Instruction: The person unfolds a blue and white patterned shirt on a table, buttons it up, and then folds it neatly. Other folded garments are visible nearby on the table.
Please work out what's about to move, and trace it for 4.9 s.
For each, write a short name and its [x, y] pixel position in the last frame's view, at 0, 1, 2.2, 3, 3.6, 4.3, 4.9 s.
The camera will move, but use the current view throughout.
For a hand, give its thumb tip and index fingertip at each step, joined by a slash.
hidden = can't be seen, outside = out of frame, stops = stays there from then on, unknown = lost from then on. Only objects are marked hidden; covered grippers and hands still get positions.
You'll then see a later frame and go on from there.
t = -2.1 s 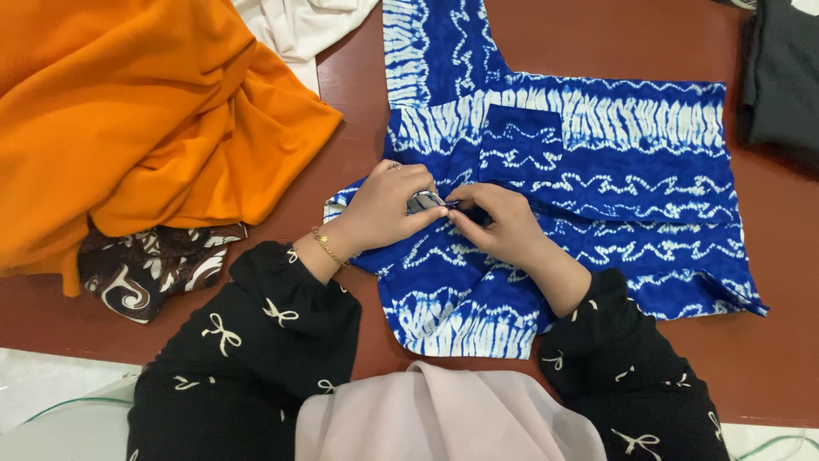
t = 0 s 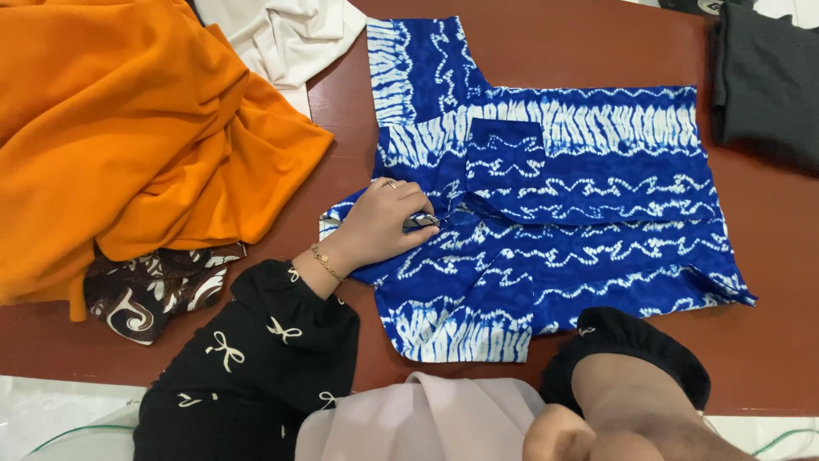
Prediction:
right hand: outside [646, 211]/[548, 180] [502, 235]/[502, 193] [442, 223]/[441, 219] [447, 217]/[446, 216] [443, 216]/[441, 206] [437, 215]/[440, 205]

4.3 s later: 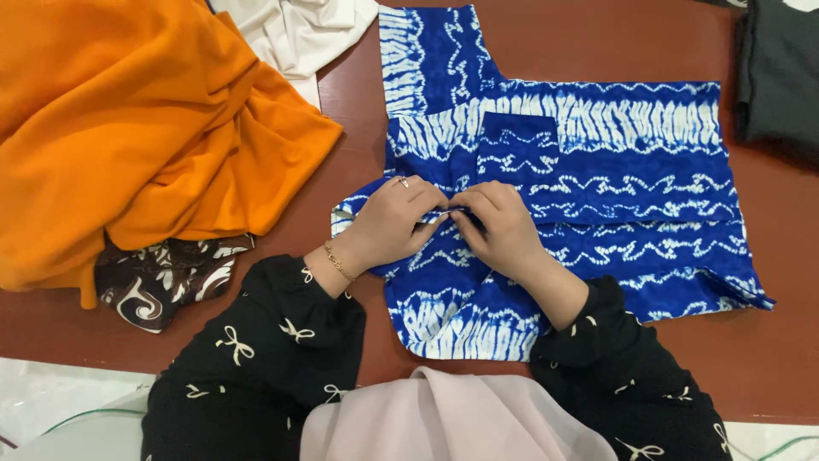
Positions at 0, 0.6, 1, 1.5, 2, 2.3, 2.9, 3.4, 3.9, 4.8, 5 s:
blue and white patterned shirt: [559, 214] [559, 215] [556, 216] [559, 217] [539, 213] [538, 214] [545, 211] stops
left hand: [442, 216]/[445, 206] [440, 212]/[441, 202] [430, 201]/[432, 192] [438, 217]/[440, 212] [403, 217]/[397, 214] [441, 222]/[434, 186] [452, 201]/[454, 204] [457, 207]/[454, 212] [457, 212]/[456, 215] [455, 225]/[453, 219] [456, 224]/[452, 220]
right hand: [453, 211]/[452, 200] [448, 210]/[450, 199] [449, 212]/[449, 192] [448, 215]/[447, 205] [461, 225]/[459, 216] [470, 213]/[460, 205] [470, 229]/[476, 225] [465, 226]/[466, 221] [467, 223]/[470, 218] [468, 221]/[474, 215] [469, 218]/[478, 218]

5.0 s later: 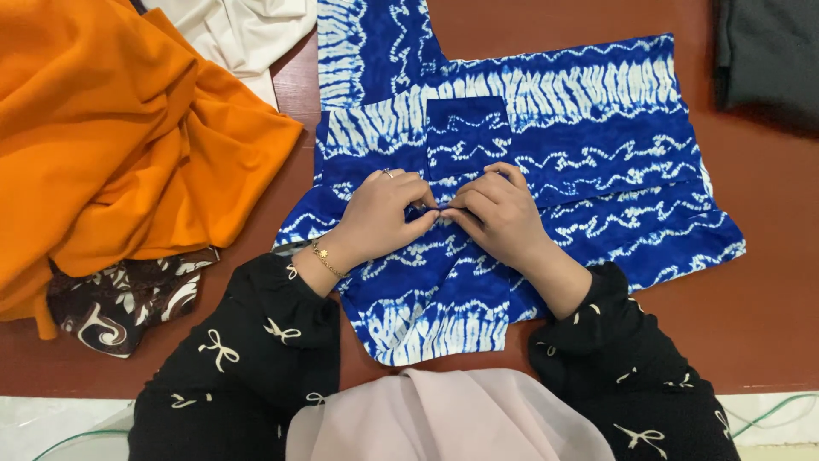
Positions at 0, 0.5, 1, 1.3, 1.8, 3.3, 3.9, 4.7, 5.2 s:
blue and white patterned shirt: [523, 195] [526, 195] [525, 196] [525, 196] [502, 199] [460, 206] stops
left hand: [433, 213]/[429, 210] [437, 213]/[438, 204] [435, 207]/[437, 203] [436, 208]/[434, 204] [392, 226]/[397, 176] [412, 205]/[413, 209] [416, 217]/[414, 215] stops
right hand: [446, 206]/[455, 205] [448, 202]/[456, 203] [451, 203]/[447, 202] [449, 210]/[447, 209] [448, 225]/[439, 219] [426, 221]/[428, 215] [429, 218]/[426, 207] [435, 213]/[435, 212] [433, 213]/[432, 218]

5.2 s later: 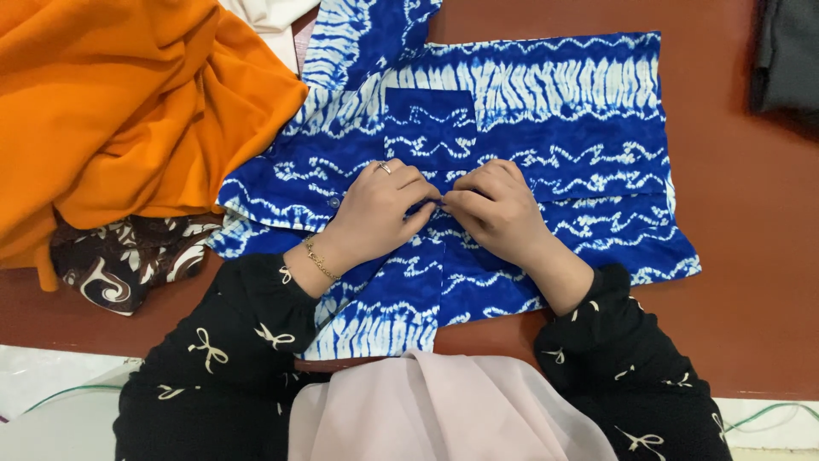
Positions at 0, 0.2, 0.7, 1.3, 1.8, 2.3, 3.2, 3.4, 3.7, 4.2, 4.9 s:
blue and white patterned shirt: [479, 192] [478, 191] [478, 191] [477, 191] [422, 193] [430, 196] stops
left hand: [433, 201]/[434, 196] [435, 205]/[432, 201] [431, 207]/[430, 201] [426, 206]/[430, 164] [364, 214]/[364, 152] [441, 198]/[442, 196] [440, 195]/[442, 201] [442, 199]/[441, 204] [440, 197]/[440, 203] [441, 206]/[441, 203] [442, 211]/[439, 206]
right hand: [448, 194]/[447, 199] [460, 200]/[447, 208] [462, 208]/[453, 216] [461, 205]/[453, 210] [479, 208]/[477, 196] [477, 193]/[459, 192] [457, 201]/[456, 202] [457, 198]/[458, 200] [454, 201]/[454, 204] [452, 205]/[456, 196] [458, 199]/[461, 201]

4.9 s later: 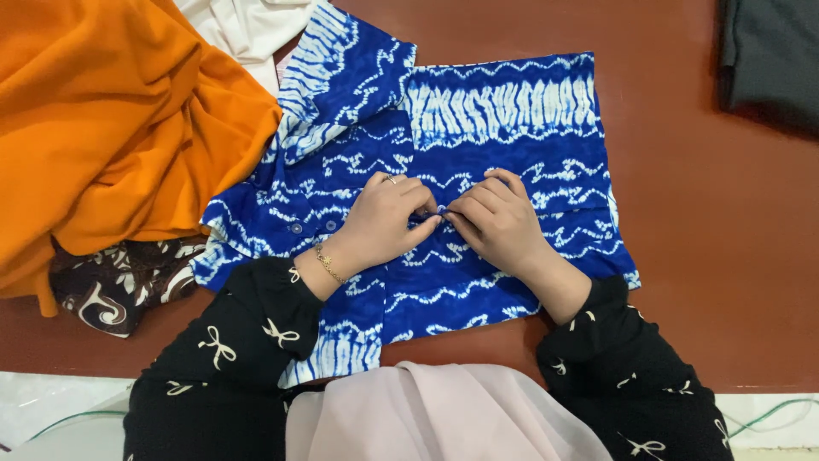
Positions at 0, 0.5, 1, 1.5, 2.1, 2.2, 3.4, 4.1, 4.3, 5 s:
blue and white patterned shirt: [421, 209] [419, 211] [421, 203] [419, 201] [428, 188] [425, 185] [422, 185] [417, 190] stops
left hand: [435, 218]/[431, 213] [434, 218]/[435, 211] [437, 212]/[439, 208] [440, 210]/[444, 206] [511, 196]/[507, 181] [512, 190]/[508, 182] [510, 181]/[508, 182] [508, 184]/[505, 184] [506, 189]/[505, 182] [510, 189]/[500, 187]
right hand: [449, 205]/[452, 206] [448, 207]/[449, 208] [524, 203]/[522, 197] [532, 192]/[524, 182] [529, 188]/[526, 168] [539, 187]/[534, 165] [515, 190]/[521, 184] [517, 191]/[523, 183] [518, 191]/[521, 177] [521, 189]/[523, 188]

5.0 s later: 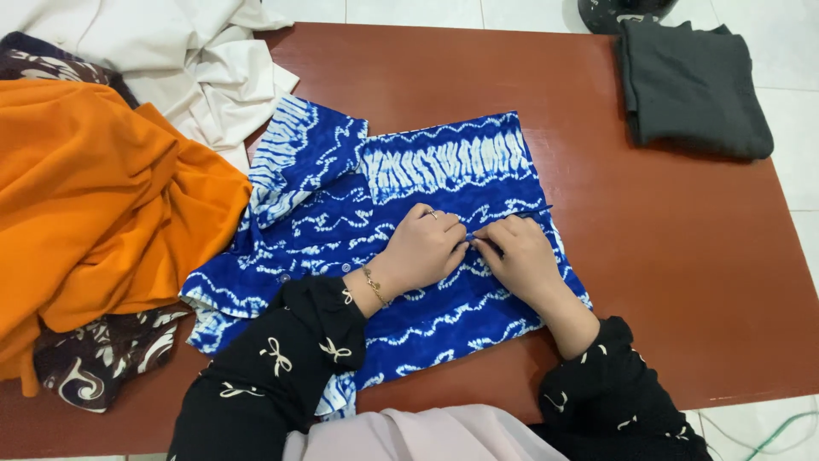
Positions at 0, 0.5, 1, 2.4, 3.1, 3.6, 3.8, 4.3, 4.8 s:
blue and white patterned shirt: [383, 251] [381, 254] [372, 253] [447, 117] [449, 132] [443, 138] [434, 149] [439, 152] [437, 155]
left hand: [466, 240]/[457, 239] [464, 247]/[462, 239] [287, 138]/[258, 129] [403, 219]/[395, 174] [367, 246]/[369, 208] [371, 272]/[361, 220] [364, 249]/[352, 210] [369, 198]/[364, 161] [364, 204]/[345, 164]
right hand: [477, 239]/[478, 237] [479, 241]/[476, 239] [487, 219]/[489, 210] [546, 157]/[531, 136] [528, 204]/[519, 181] [610, 226]/[631, 229] [648, 217]/[663, 201] [544, 185]/[549, 153] [573, 172]/[591, 146]

